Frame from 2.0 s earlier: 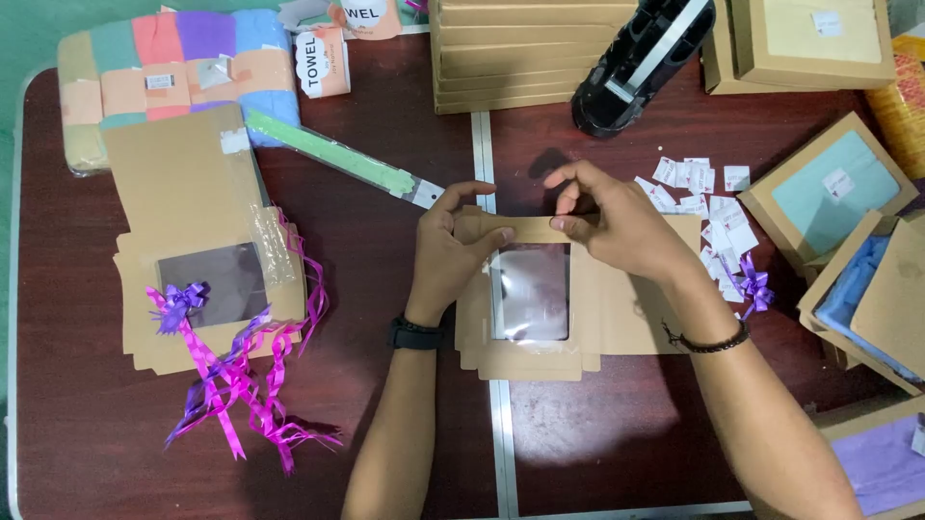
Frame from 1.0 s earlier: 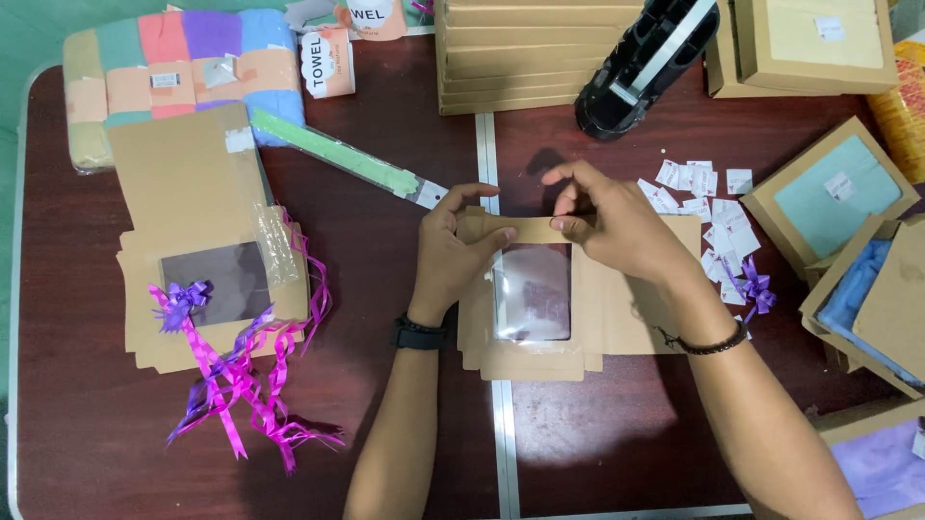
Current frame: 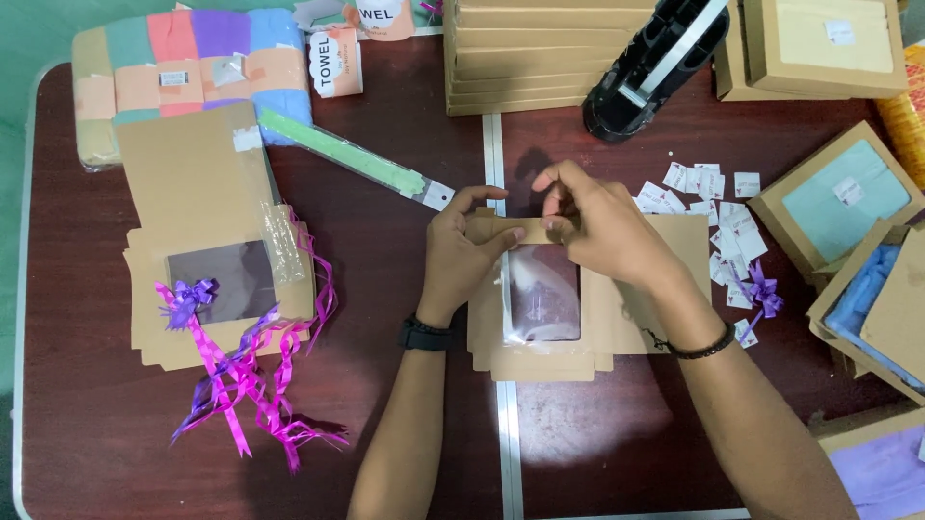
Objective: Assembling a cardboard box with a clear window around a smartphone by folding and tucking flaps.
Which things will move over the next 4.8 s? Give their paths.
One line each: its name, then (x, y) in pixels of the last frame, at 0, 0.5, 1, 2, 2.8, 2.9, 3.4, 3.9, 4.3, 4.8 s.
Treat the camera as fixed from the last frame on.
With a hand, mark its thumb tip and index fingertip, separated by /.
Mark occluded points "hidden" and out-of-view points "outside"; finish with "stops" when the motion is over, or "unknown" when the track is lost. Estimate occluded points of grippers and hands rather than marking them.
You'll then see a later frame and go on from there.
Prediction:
left hand: (521, 236)/(506, 198) (518, 234)/(506, 195) (511, 229)/(507, 198) (519, 229)/(516, 218) (519, 228)/(520, 229) (516, 227)/(518, 231) (517, 225)/(517, 224) (511, 218)/(522, 219) (510, 218)/(525, 216) (520, 216)/(531, 224)
right hand: (542, 230)/(537, 197) (539, 227)/(534, 211) (541, 223)/(536, 203) (537, 225)/(525, 188) (524, 223)/(520, 181) (527, 222)/(521, 170) (521, 211)/(507, 205) (520, 217)/(517, 193) (521, 218)/(517, 184) (517, 225)/(514, 176)

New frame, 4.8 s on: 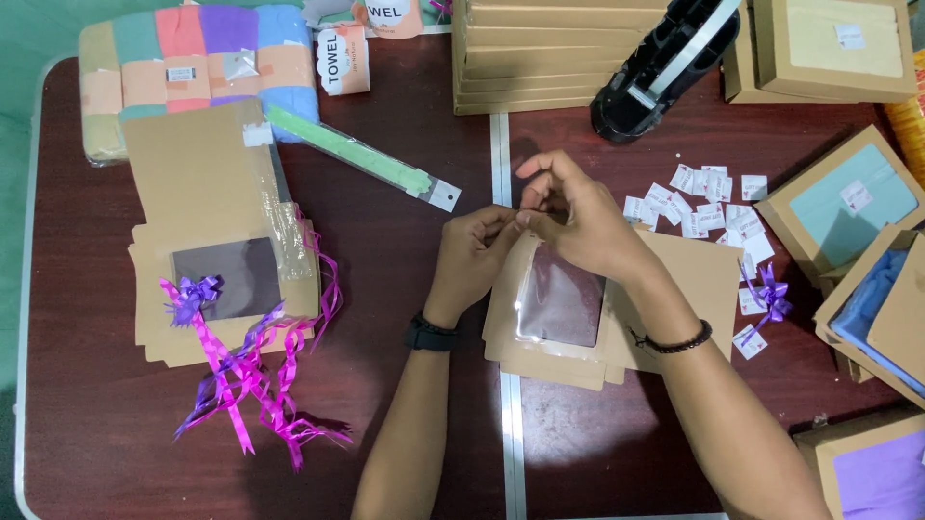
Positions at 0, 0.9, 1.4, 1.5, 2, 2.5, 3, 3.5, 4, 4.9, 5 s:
flat kraft cardboard box blank with clear window: (607, 302) (604, 303) (604, 303) (603, 303) (600, 298) (602, 295) (569, 305) (569, 318) (569, 313) (562, 308) (561, 308)
left hand: (524, 217)/(536, 224) (517, 218)/(533, 223) (518, 219)/(534, 221) (515, 219)/(530, 220) (510, 219)/(525, 216) (515, 236)/(525, 206) (492, 217)/(504, 200) (522, 205)/(531, 199) (518, 213)/(512, 200) (513, 209)/(516, 208) (512, 209)/(515, 208)
right hand: (522, 226)/(520, 177) (533, 215)/(522, 200) (532, 217)/(526, 200) (531, 215)/(525, 198) (517, 228)/(520, 199) (557, 186)/(543, 182) (633, 189)/(626, 163) (621, 210)/(620, 197) (605, 211)/(604, 198) (636, 192)/(632, 192) (658, 186)/(650, 188)

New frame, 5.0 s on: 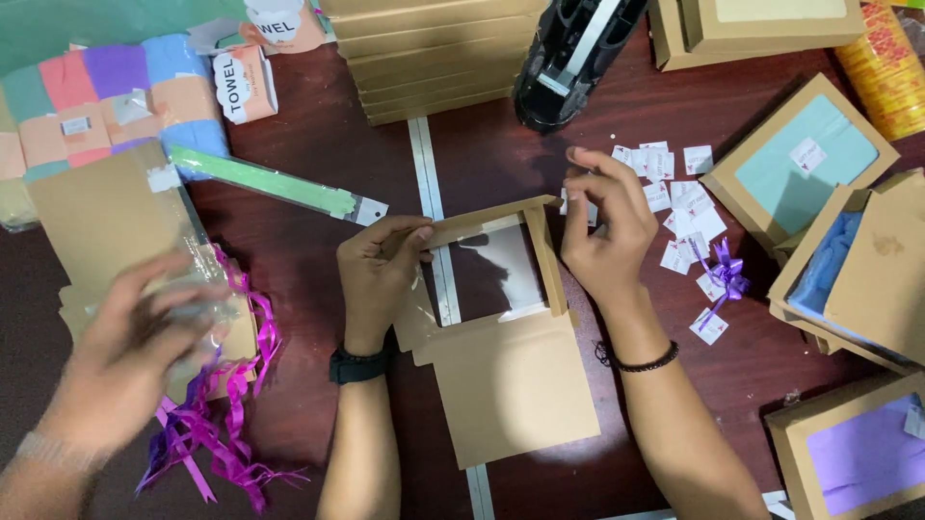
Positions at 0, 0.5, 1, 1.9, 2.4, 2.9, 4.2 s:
right hand: (579, 182)/(569, 186) (694, 158)/(686, 139) (686, 146)/(666, 143) (543, 207)/(547, 186) (517, 232)/(535, 178) (563, 203)/(534, 196) (540, 198)/(542, 173)

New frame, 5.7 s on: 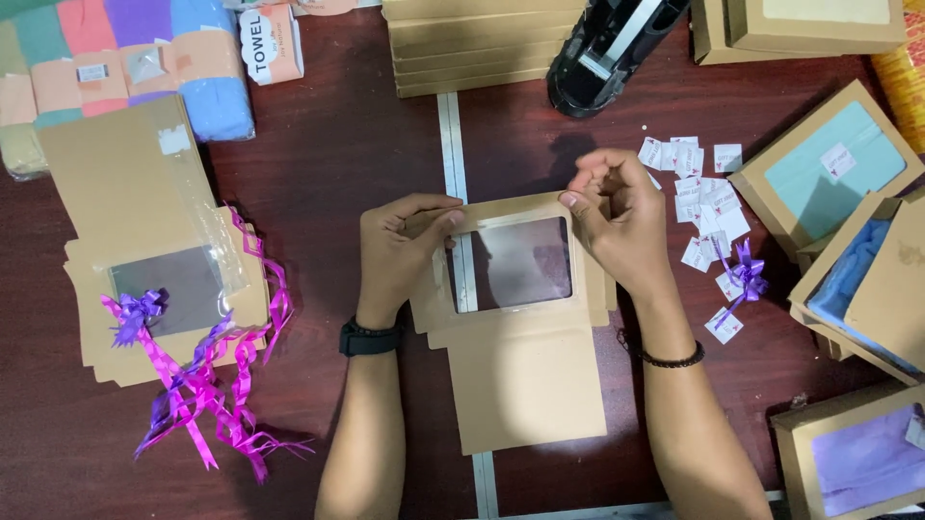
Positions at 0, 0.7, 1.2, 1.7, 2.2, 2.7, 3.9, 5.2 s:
left hand: (461, 211)/(467, 204) (469, 207)/(467, 204) (467, 213)/(468, 203) (467, 212)/(472, 205) (466, 210)/(473, 202) (474, 214)/(478, 208) (476, 214)/(483, 211) (476, 218)/(484, 213)
right hand: (563, 192)/(581, 166) (574, 189)/(582, 180) (559, 196)/(569, 187) (559, 196)/(558, 187) (553, 202)/(554, 179) (555, 204)/(557, 200) (543, 204)/(543, 198) (535, 206)/(538, 194)

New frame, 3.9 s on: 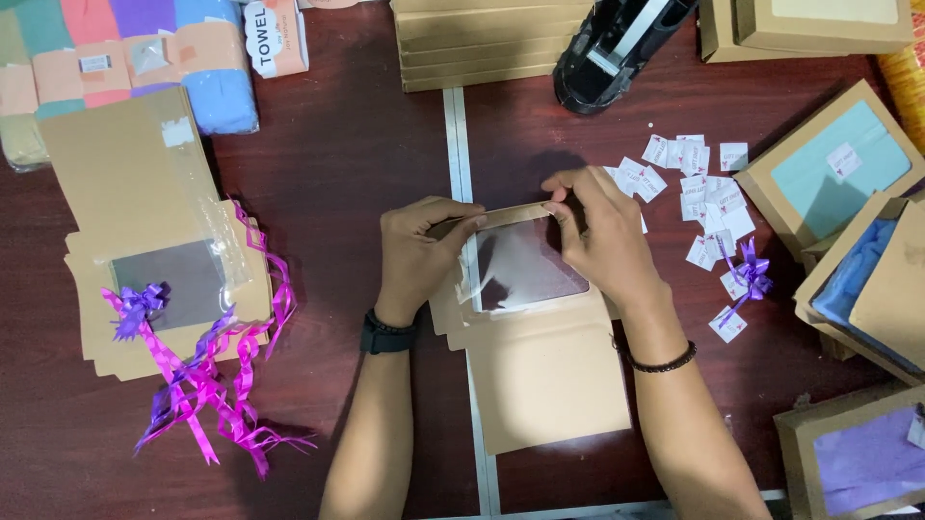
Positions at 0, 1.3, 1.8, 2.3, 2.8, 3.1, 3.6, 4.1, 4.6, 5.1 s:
right hand: (548, 200)/(548, 194) (540, 203)/(543, 190) (539, 200)/(536, 202) (538, 203)/(531, 205) (538, 210)/(530, 194) (549, 203)/(535, 201) (549, 203)/(537, 201) (548, 204)/(536, 197) (542, 204)/(528, 192) (535, 200)/(518, 197)

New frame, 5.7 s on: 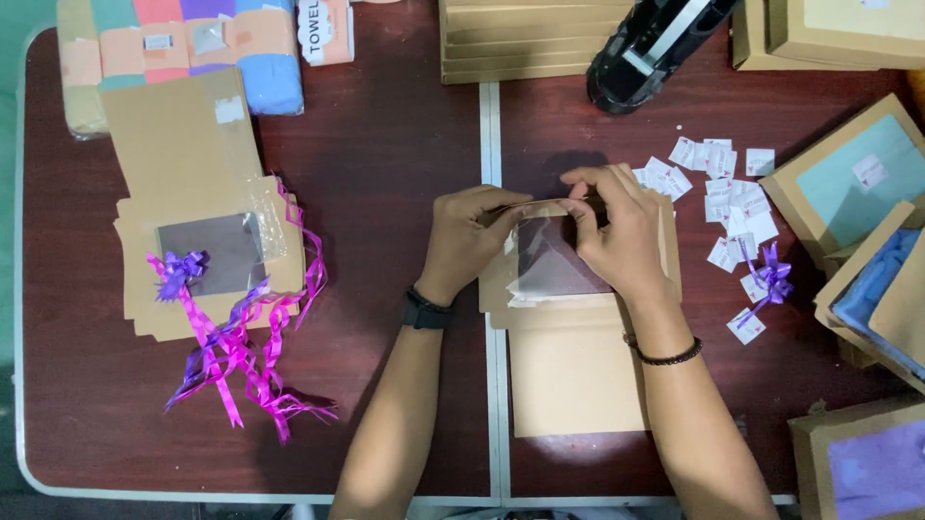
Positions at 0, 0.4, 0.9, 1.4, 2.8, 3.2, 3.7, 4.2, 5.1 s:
flat kraft cardboard box blank with clear window: (575, 303) (573, 307) (575, 304) (575, 304) (537, 294) (538, 296) (539, 285) (539, 286) (541, 294)
left hand: (522, 204)/(533, 197) (516, 206)/(528, 201) (522, 207)/(534, 202) (524, 208)/(536, 203) (472, 190)/(496, 176) (503, 197)/(498, 174) (497, 187)/(488, 166) (497, 189)/(488, 167) (513, 213)/(502, 175)
right hand: (564, 195)/(564, 184) (558, 202)/(555, 177) (546, 204)/(539, 204) (542, 202)/(531, 207) (563, 196)/(564, 203) (580, 208)/(575, 203) (615, 220)/(619, 184) (635, 208)/(614, 182) (609, 214)/(619, 201)

